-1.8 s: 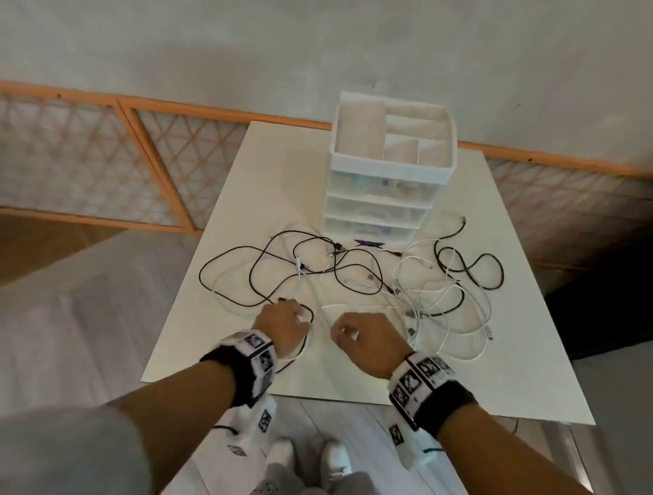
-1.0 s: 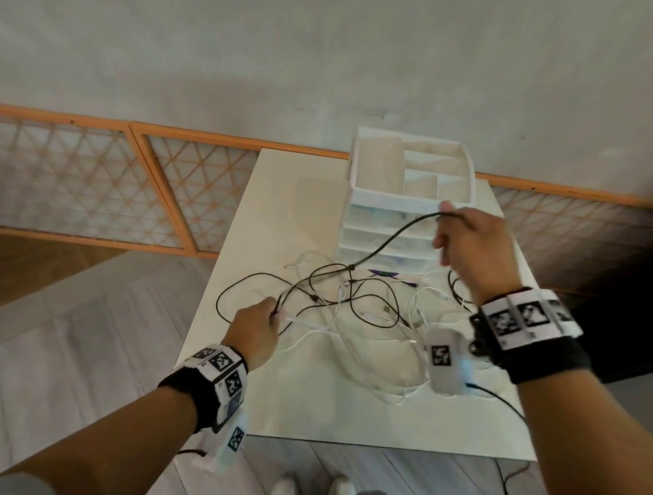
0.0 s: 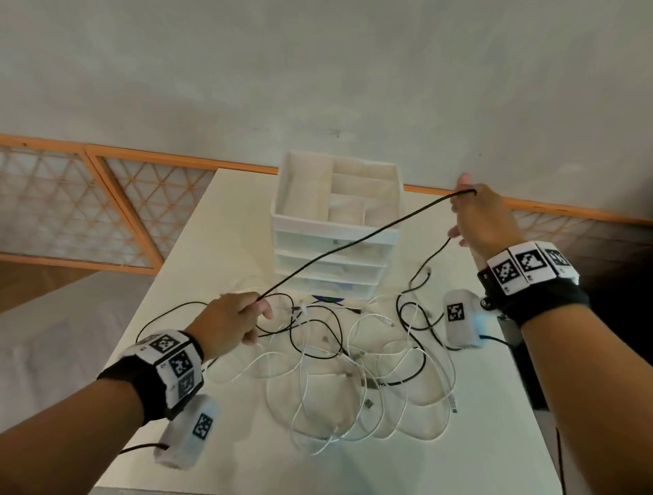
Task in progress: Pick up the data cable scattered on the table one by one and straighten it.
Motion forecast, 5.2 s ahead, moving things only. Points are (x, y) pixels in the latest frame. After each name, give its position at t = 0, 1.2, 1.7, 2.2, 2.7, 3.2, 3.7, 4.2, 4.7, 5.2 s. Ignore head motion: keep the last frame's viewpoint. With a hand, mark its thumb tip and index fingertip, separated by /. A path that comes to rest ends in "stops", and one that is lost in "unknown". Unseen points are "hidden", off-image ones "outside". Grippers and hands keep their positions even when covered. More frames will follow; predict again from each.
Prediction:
black data cable: (362, 239) (325, 278) (315, 257) (315, 274) (329, 242) (315, 265) (308, 255) (336, 250) (322, 281) (323, 275)
white data cable: hidden (302, 397) (323, 173) (351, 199) (310, 249) (320, 245) (315, 265) (371, 270) hidden hidden
white data cable: (296, 383) (296, 383) (296, 383) (296, 383) (296, 383) (296, 383) (296, 383) (296, 383) (304, 375) (309, 262)
left hand: (258, 304)/(267, 321) (232, 295)/(238, 310) (267, 269)/(251, 290) (240, 276)/(232, 301) (298, 249)/(291, 281) (257, 268)/(263, 292) (281, 243)/(245, 260) (252, 299)/(233, 321) (268, 289)/(253, 316) (277, 287)/(287, 307)
right hand: (463, 169)/(451, 202) (305, 377)/(309, 382) (372, 156)/(366, 161) (466, 173)/(461, 177) (308, 251)/(315, 231) (379, 231)/(384, 248) (313, 307)/(336, 314) (411, 237)/(425, 218) (286, 436)/(308, 421) (328, 243)/(327, 244)

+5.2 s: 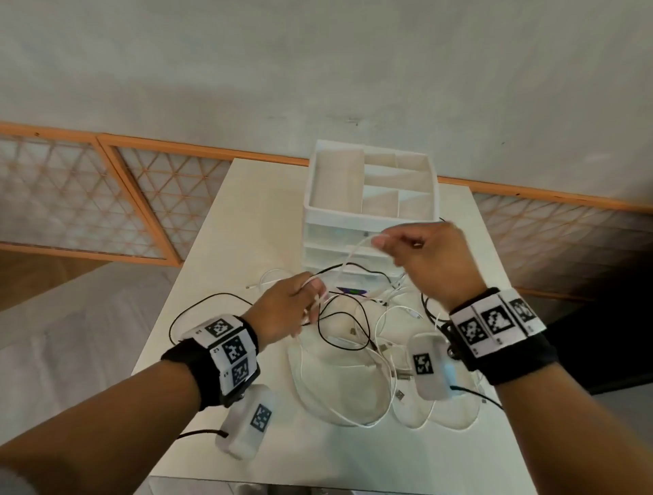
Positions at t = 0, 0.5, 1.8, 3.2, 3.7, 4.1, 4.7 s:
black data cable: (362, 268) (358, 265) (356, 264) (340, 280) (350, 273) (371, 264) (357, 254)
white data cable: (349, 255) (363, 274) (341, 267) (346, 291) hidden hidden hidden
white data cable: hidden (359, 359) (359, 359) (342, 358) (315, 316) (337, 280) (352, 225)
left hand: (316, 281)/(326, 300) (294, 255)/(294, 283) (313, 266)/(312, 290) (285, 313)/(293, 316) (321, 284)/(324, 300) (324, 269)/(324, 296) (292, 241)/(276, 271)
right hand: (374, 236)/(372, 237) (460, 221)/(472, 205) (385, 275)/(382, 243) (338, 367)/(336, 352) (312, 319)/(314, 318) (327, 282)/(335, 259) (420, 220)/(408, 245)

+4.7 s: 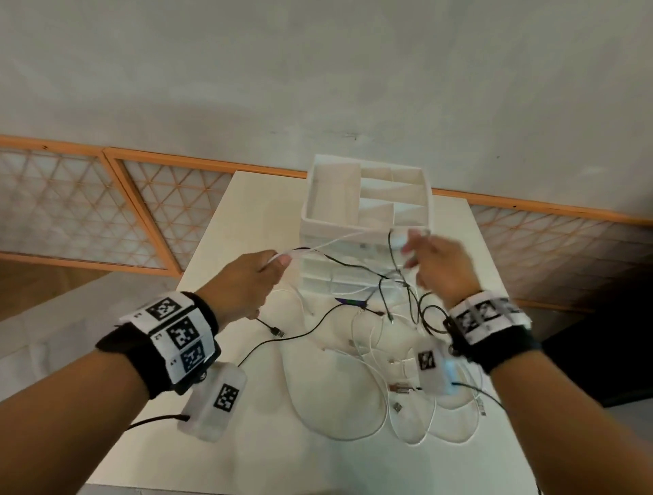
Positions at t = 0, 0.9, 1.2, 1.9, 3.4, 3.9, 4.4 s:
black data cable: (352, 265) (346, 278) (342, 278) (353, 252) (358, 252) (332, 283) (343, 250)
white data cable: (342, 238) (462, 224) (390, 204) (363, 255) hidden hidden hidden
black data cable: hidden (391, 308) (391, 308) (391, 308) (389, 178) (362, 290) (353, 260)
left hand: (288, 252)/(273, 282) (296, 228)/(292, 250) (299, 240)/(275, 254) (329, 274)/(292, 290) (359, 260)/(368, 276) (282, 279)/(283, 299) (314, 246)/(312, 269)
right hand: (414, 233)/(403, 257) (481, 186)/(464, 193) (498, 165)/(497, 157) (422, 245)/(419, 241) (404, 208)/(396, 208) (457, 252)/(478, 240) (389, 262)/(402, 288)

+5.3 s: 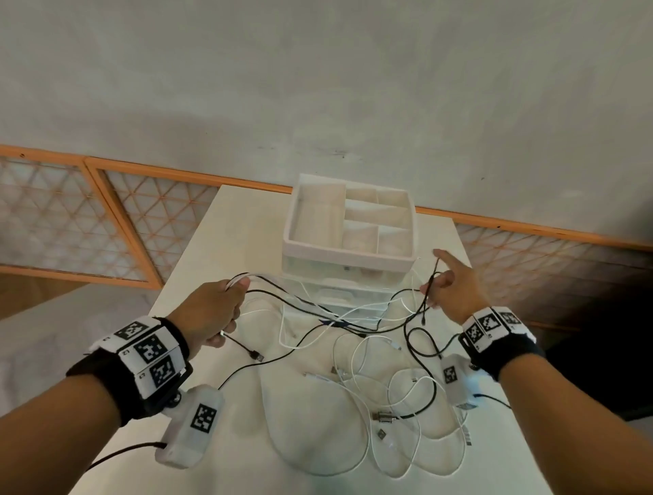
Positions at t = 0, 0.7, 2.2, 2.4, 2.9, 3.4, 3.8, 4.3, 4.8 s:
black data cable: (311, 304) (321, 317) (354, 273) (352, 253) (318, 324) (344, 327) (335, 337) (350, 340) (352, 323)
black data cable: (352, 327) (352, 269) (358, 282) (351, 265) (338, 345) (349, 339) (345, 367) (364, 374) hidden
white data cable: (398, 464) (398, 464) (398, 464) (398, 464) (398, 464) (398, 464) (398, 464) (396, 465) (400, 373)
left hand: (247, 280)/(239, 302) (262, 277)/(252, 296) (330, 261)/(325, 291) (282, 262)/(248, 290) (285, 318)/(263, 341) (295, 361)/(273, 381) (272, 358)/(261, 377) (290, 359)/(283, 378) (361, 343)/(364, 364)
right hand: (422, 294)/(424, 259) (446, 310)/(449, 331) (366, 293)/(386, 315) (433, 255)/(445, 267) (396, 307)/(397, 269) (401, 311)/(399, 289) (406, 455)/(409, 437) (411, 465)/(399, 460) (370, 361)/(360, 363)

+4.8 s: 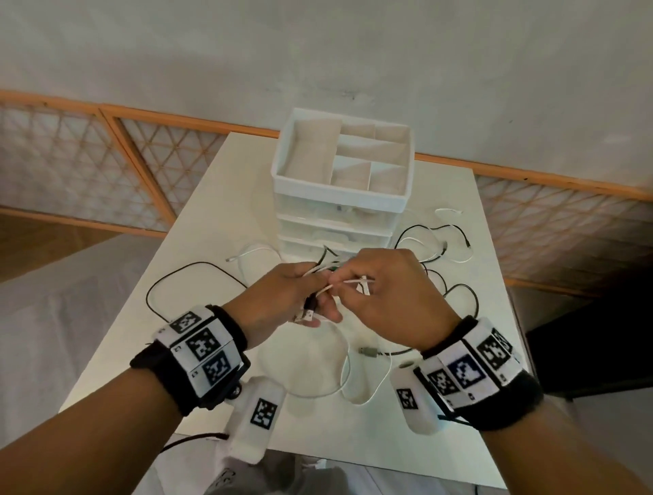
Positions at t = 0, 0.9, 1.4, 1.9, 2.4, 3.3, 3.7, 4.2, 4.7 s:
black data cable: (326, 252) (292, 248) (295, 243) (317, 234) (330, 258) (338, 251) (326, 230) (311, 219) (313, 202)
white data cable: (347, 284) (317, 194) (309, 214) (294, 229) hidden hidden hidden hidden hidden
white data cable: hidden (354, 371) (354, 371) (354, 371) (369, 337) (387, 296) (348, 256) (304, 218) (301, 220)
left hand: (333, 270)/(338, 292) (233, 214)/(207, 238) (256, 210)/(238, 232) (264, 218)/(223, 244) (285, 279)/(279, 290) (282, 280)/(270, 291) (290, 241)/(295, 249) (287, 230)/(294, 238) (276, 198)/(262, 220)
right hand: (335, 284)/(327, 287) (425, 181)/(425, 202) (441, 239)/(440, 211) (382, 268)/(384, 275) (299, 308)/(295, 268) (387, 310)/(387, 319) (387, 255)/(379, 257) (338, 231)/(334, 240) (397, 299)/(396, 308)

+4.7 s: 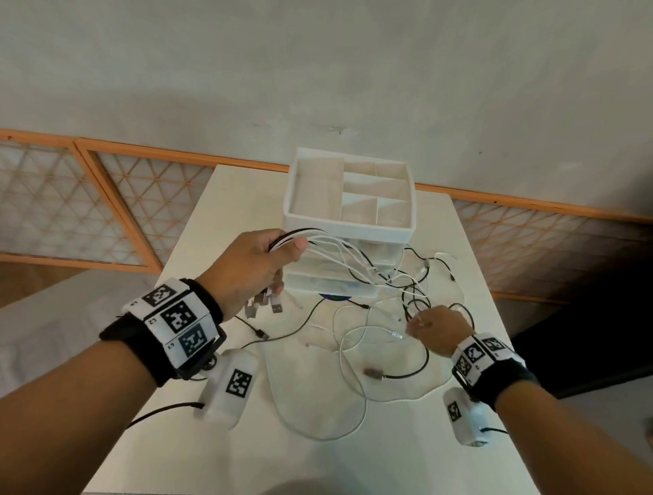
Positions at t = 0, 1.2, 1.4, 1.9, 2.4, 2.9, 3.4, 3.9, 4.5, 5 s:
black data cable: (342, 243) (343, 281) (363, 285) (353, 288) (355, 247) (340, 244) (338, 262) (349, 254) (345, 259) (347, 261)
white data cable: (347, 265) (367, 289) (369, 292) hidden hidden hidden hidden hidden hidden hidden
white data cable: (393, 398) (393, 398) (393, 398) (363, 332) (358, 270) (361, 261) (420, 222) (423, 185) (403, 221) (468, 180)
left hand: (305, 240)/(293, 263) (351, 281)/(342, 307) (322, 300)/(321, 323) (315, 306)/(300, 324) (339, 261)/(339, 282) (306, 252)/(297, 272) (281, 257)/(285, 271) (298, 267)/(290, 278) (274, 241)/(267, 248) (292, 238)/(283, 257)
right hand: (409, 326)/(408, 335) (335, 314)/(331, 286) (399, 277)/(393, 269) (339, 368)/(346, 363) (356, 281)/(354, 293) (390, 272)/(396, 280) (479, 194)/(477, 212) (463, 126)/(461, 146) (468, 227)/(465, 249) (489, 111)/(496, 86)

